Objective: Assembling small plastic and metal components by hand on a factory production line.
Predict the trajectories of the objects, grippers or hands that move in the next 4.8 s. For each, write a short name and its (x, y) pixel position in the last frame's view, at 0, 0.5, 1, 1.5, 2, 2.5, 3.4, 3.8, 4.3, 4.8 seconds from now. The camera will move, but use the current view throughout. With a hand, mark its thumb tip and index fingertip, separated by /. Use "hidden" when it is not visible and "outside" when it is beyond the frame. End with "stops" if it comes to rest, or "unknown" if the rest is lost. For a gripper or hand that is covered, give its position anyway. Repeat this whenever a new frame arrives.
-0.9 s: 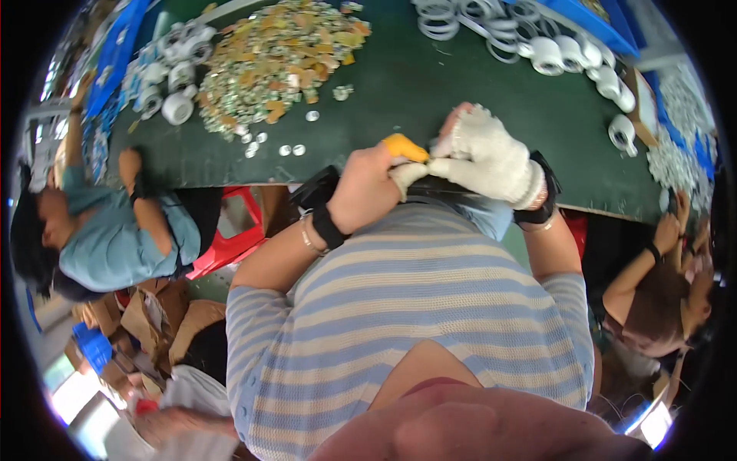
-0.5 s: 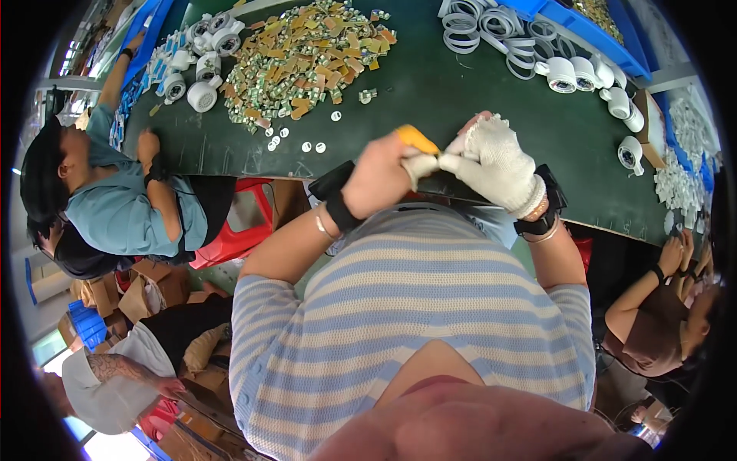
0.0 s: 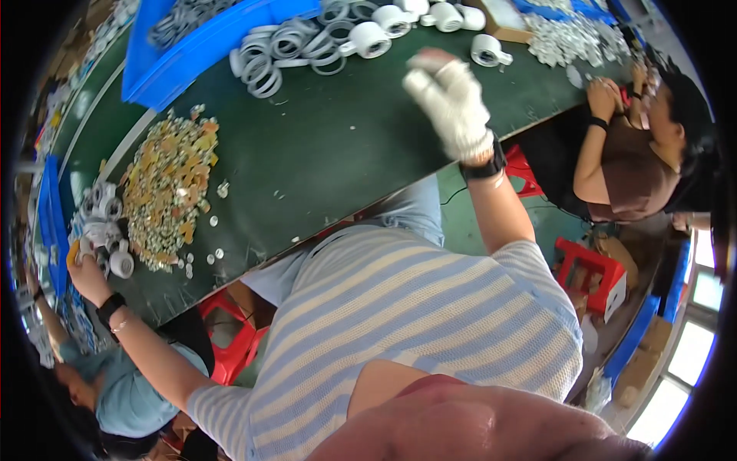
white plastic housing with metal insert: (487, 51) (351, 100) (258, 199) (272, 199) (277, 216) (298, 203) (289, 213) (304, 217) (306, 194) (429, 66)
grey plastic ring: hidden hidden hidden hidden (299, 176) (317, 172) (383, 107) stops
white plastic housing: (83, 248) (101, 296) stops
left hand: (86, 251)/(78, 238) (263, 217)/(219, 178) (259, 197)/(241, 172) (270, 202)/(251, 170) (290, 238)/(272, 196) (308, 226)/(293, 185) (295, 226)/(278, 183) (307, 227)/(294, 184) (305, 216)/(274, 172) (252, 235)/(246, 205)
right hand: (415, 84)/(419, 67) (355, 109)/(352, 95) (244, 85)/(237, 62) (319, 109)/(301, 110) (328, 182)/(315, 179) (329, 158)/(316, 146) (403, 145)/(401, 132) (397, 133)/(396, 125) (317, 209)/(301, 170) (435, 56)/(433, 62)

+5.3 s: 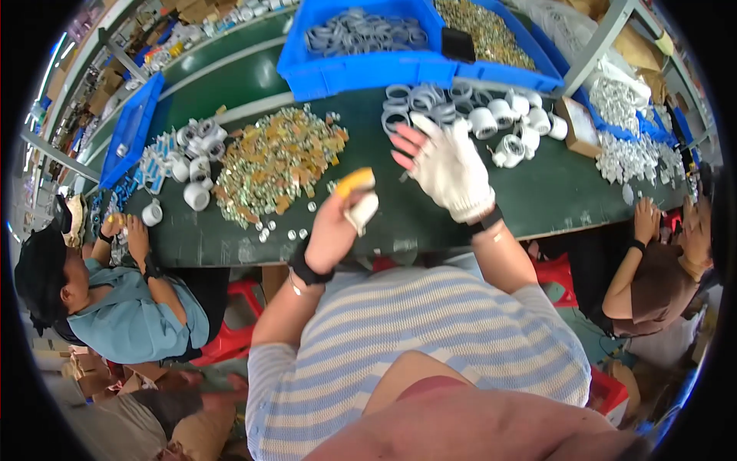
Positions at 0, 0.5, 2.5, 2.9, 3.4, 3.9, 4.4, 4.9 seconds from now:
left hand: (371, 205)/(367, 178) (384, 202)/(384, 178) (381, 236)/(386, 221) (391, 236)/(394, 222) (393, 244)/(397, 229) stops
right hand: (466, 121)/(410, 118) (455, 154)/(410, 157) (486, 202)/(489, 196) stops

